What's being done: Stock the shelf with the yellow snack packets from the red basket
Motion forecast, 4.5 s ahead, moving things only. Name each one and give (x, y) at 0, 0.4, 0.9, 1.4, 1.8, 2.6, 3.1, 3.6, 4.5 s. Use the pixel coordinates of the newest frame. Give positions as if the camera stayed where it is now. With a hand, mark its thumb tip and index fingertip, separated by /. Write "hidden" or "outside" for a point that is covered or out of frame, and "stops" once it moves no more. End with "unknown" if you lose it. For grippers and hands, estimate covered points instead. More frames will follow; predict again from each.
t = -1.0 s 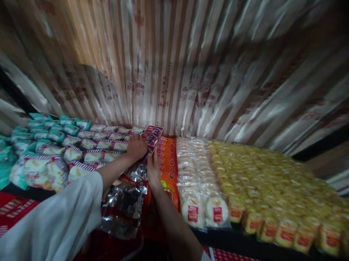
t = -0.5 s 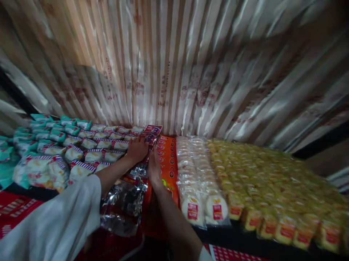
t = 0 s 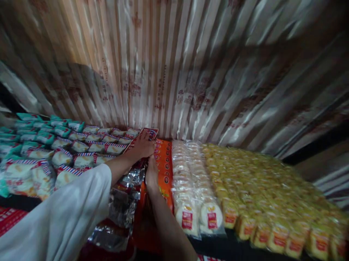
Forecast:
stack of red and silver snack packets: (130, 183) (130, 183) (129, 182) (125, 182) (120, 183) (118, 181) (117, 184) (120, 184) (123, 184)
left hand: (154, 145)/(155, 143) (154, 145)/(155, 141) (150, 144)/(150, 143) (97, 219)/(106, 207) (101, 244)/(95, 214) (98, 250)/(96, 210) (92, 217)/(102, 195) (99, 196)/(105, 181) (121, 165)/(121, 156)
right hand: (153, 155)/(151, 151) (152, 155)/(148, 151) (150, 157)/(147, 151) (149, 169)/(149, 162) (138, 173)/(143, 165) (134, 171)/(140, 163) (135, 174)/(139, 165) (137, 173)/(141, 164) unknown

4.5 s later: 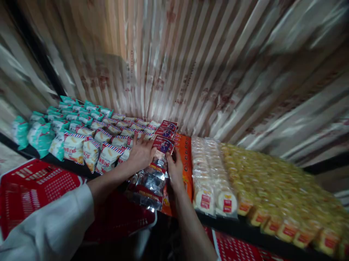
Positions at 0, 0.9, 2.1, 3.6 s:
left hand: (156, 149)/(154, 142) (161, 145)/(157, 143) (163, 156)/(161, 149) (132, 210)/(142, 194)

